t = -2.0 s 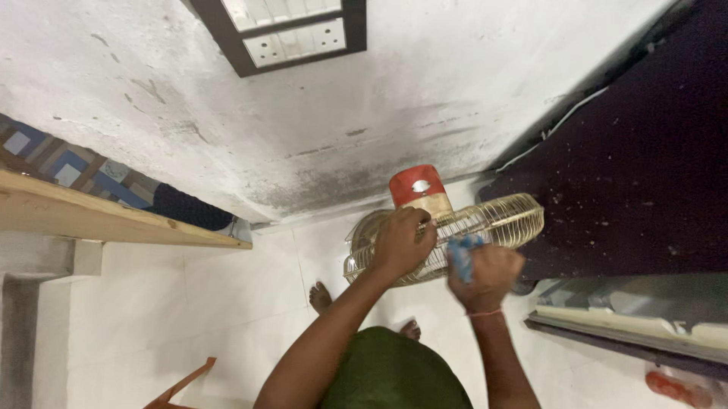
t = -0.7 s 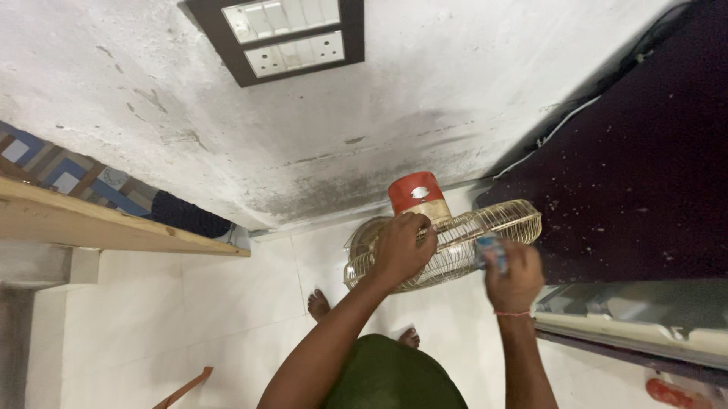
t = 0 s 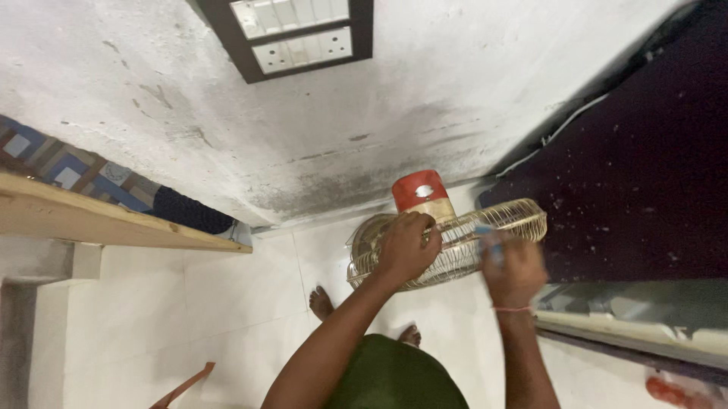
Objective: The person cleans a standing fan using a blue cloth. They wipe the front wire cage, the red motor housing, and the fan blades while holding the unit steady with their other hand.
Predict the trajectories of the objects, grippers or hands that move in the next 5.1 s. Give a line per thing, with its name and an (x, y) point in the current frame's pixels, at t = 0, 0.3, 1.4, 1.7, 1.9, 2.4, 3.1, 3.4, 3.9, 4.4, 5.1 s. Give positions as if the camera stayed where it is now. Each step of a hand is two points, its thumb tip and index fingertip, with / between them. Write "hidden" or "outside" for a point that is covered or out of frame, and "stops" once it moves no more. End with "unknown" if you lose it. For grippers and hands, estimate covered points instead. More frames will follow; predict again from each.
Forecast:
blue cloth: (488, 242) (512, 230) (485, 235) (479, 234) (480, 235) (488, 238) (472, 202) (477, 200) (456, 213) (432, 216) (457, 213)
standing fan with wire cage and red motor housing: (440, 236) (443, 234) (448, 242) (446, 238) (443, 235) (437, 234) (457, 229) (441, 231) (426, 235) (422, 240) (427, 237)
left hand: (435, 229)/(431, 227) (432, 226)/(429, 225) (429, 240)/(420, 222) (426, 239)/(418, 221) (424, 239)/(417, 219) (429, 240)/(418, 219) (435, 233)/(420, 215) (433, 228)/(414, 213) (424, 235)/(407, 214) (427, 236)/(412, 210) (429, 235)/(416, 209)
right hand: (486, 235)/(497, 233) (500, 224)/(511, 223) (481, 224)/(491, 213) (476, 227)/(491, 222) (473, 228)/(490, 227) (489, 223)/(508, 208) (470, 215)/(451, 196) (467, 214)/(457, 190) (452, 216)/(453, 201) (436, 216)/(435, 204) (447, 213)/(452, 208)

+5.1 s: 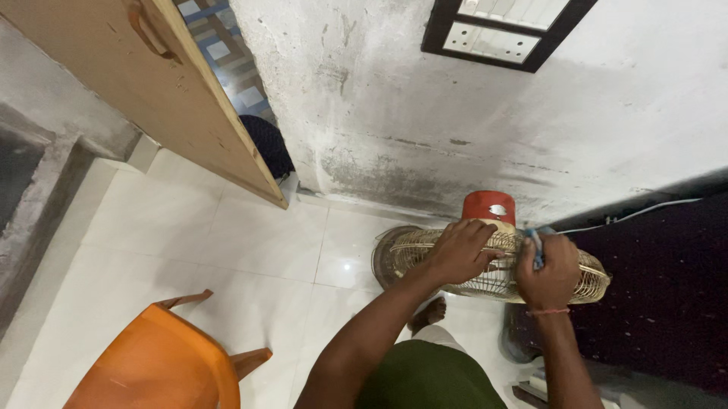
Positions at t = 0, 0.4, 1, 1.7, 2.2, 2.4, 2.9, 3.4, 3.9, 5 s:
blue cloth: (536, 245) (543, 240) (508, 246) (514, 239) (514, 258) (535, 260) (561, 263) (537, 277) (561, 282) (483, 235)
standing fan with wire cage and red motor housing: (495, 256) (488, 252) (496, 262) (488, 247) (495, 257) (507, 251) (531, 253) (507, 262) (503, 265) (514, 271)
left hand: (499, 255)/(493, 228) (498, 255)/(490, 228) (484, 256)/(484, 235) (482, 253)/(491, 223) (470, 264)/(482, 235) (479, 263)/(489, 234) (481, 263)/(479, 236) (459, 252)/(462, 227) (466, 251)/(459, 229) (517, 252)/(504, 251)
right hand: (526, 241)/(531, 239) (549, 235)/(557, 236) (504, 239)/(509, 235) (513, 240)/(522, 231) (523, 257)/(535, 252) (553, 260)/(564, 252) (555, 255)/(565, 244) (539, 263)/(554, 262) (573, 254)/(570, 256) (495, 247)/(478, 235)

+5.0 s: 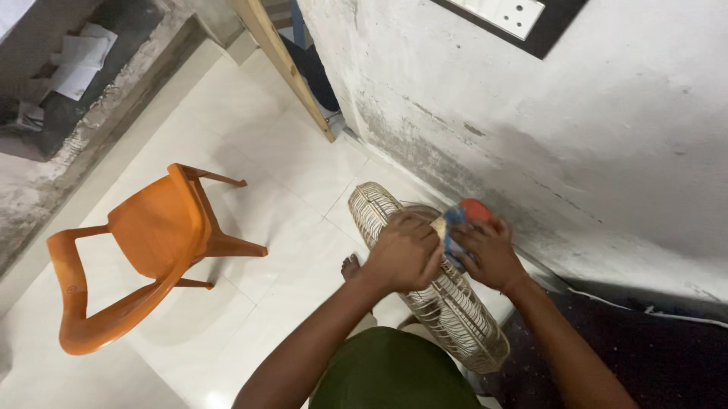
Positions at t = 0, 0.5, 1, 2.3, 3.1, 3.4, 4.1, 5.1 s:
blue cloth: (455, 231) (450, 230) (445, 205) (480, 196) (478, 204) (500, 224) (503, 215) (498, 262)
standing fan with wire cage and red motor housing: (429, 269) (432, 260) (441, 267) (451, 254) (451, 274) (451, 274) (450, 275) (458, 276)
right hand: (458, 248)/(451, 228) (453, 235)/(447, 212) (445, 226)/(448, 221) (492, 187)/(487, 193) (493, 197)/(494, 200) (505, 227)/(510, 217) (513, 206)/(507, 208) (504, 245)/(478, 246)

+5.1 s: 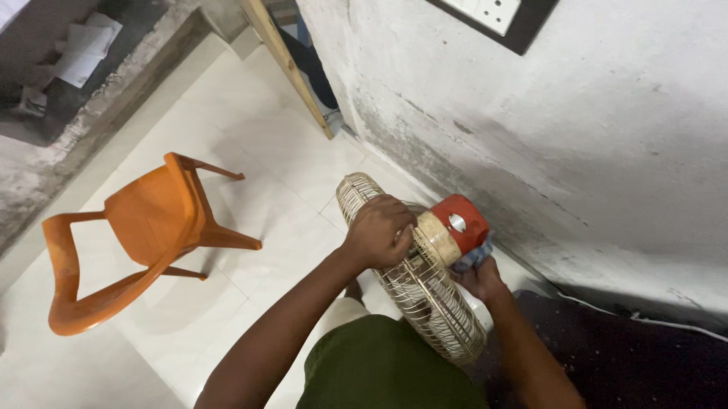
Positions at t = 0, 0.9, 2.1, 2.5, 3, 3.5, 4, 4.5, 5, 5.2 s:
blue cloth: (473, 257) (436, 218) (444, 204) (447, 232) (454, 283) (434, 253) (429, 257) (438, 236) (430, 279) (415, 257)
standing fan with wire cage and red motor housing: (419, 259) (408, 259) (397, 235) (400, 242) (403, 248) (391, 242) (379, 233) (395, 250) stops
left hand: (408, 233)/(409, 228) (406, 232)/(405, 227) (404, 219)/(399, 219) (407, 221)/(405, 219) (408, 225)/(404, 222) (397, 213)/(394, 211) (392, 214)/(388, 214) (403, 223)/(398, 223) (401, 215)/(396, 216) (402, 216)/(399, 216)
right hand: (479, 240)/(455, 241) (436, 201)/(446, 184) (441, 195)/(440, 183) (418, 222)/(417, 215) (444, 295)/(445, 263) (422, 244)/(423, 237) (420, 257)/(440, 236) (435, 245)/(432, 228) (434, 255)/(431, 256) (410, 241)/(424, 234)

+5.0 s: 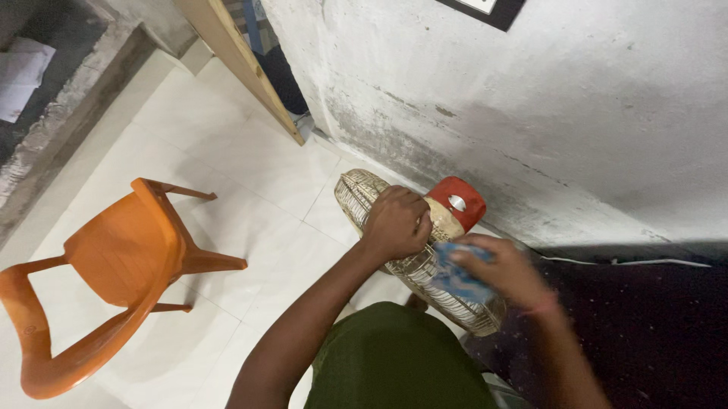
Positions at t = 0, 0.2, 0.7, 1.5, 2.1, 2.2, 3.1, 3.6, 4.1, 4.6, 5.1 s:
blue cloth: (461, 272) (449, 252) (485, 319) (493, 314) (493, 274) (490, 299) (500, 310) (504, 315) (502, 303) (495, 300) (489, 298)
standing fan with wire cage and red motor housing: (425, 243) (426, 244) (429, 251) (435, 261) (461, 269) stops
left hand: (426, 216)/(420, 217) (428, 216)/(423, 216) (432, 225)/(426, 223) (444, 242)/(429, 230) (473, 273)/(466, 261) stops
right hand: (462, 248)/(457, 249) (442, 238)/(452, 230) (477, 302)/(492, 301) (493, 287)/(498, 290) (475, 264)/(474, 263) (463, 256)/(462, 254) (470, 259)/(469, 257) (480, 270)/(480, 271) (483, 272)/(484, 268) (458, 255)/(465, 254) (474, 272)/(478, 274)

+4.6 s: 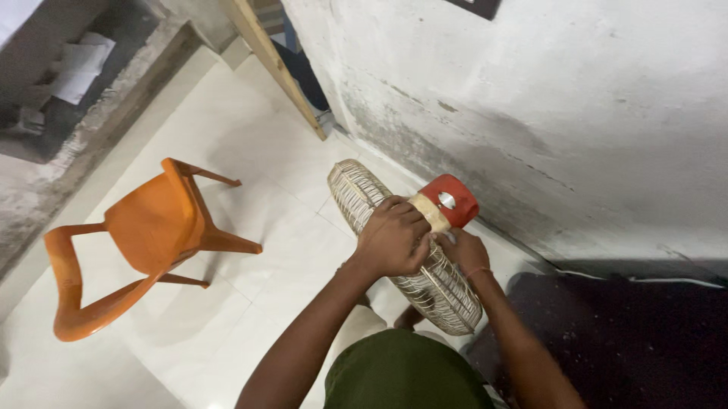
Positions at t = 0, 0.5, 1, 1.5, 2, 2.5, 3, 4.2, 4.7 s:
blue cloth: (472, 286) (469, 285) (486, 306) (478, 291) (453, 299) (432, 296) (427, 282) (448, 274) (439, 293)
standing fan with wire cage and red motor housing: (412, 239) (412, 239) (412, 240) (400, 229) (390, 203) (383, 217) (388, 203) (396, 196) (391, 192)
left hand: (428, 240)/(423, 235) (426, 241)/(422, 236) (425, 244)/(419, 238) (422, 243)/(415, 229) (401, 208)/(399, 194) (370, 232)/(402, 209) (371, 222)/(405, 202) (372, 205)/(403, 209) (374, 206)/(405, 210)
right hand: (437, 237)/(447, 237) (456, 257)/(461, 261) (477, 289)/(476, 291) (469, 264)/(473, 266) (443, 277)/(451, 285) (430, 279)/(438, 294) (430, 268)/(428, 281) (456, 266)/(462, 278) (464, 300)/(458, 302)

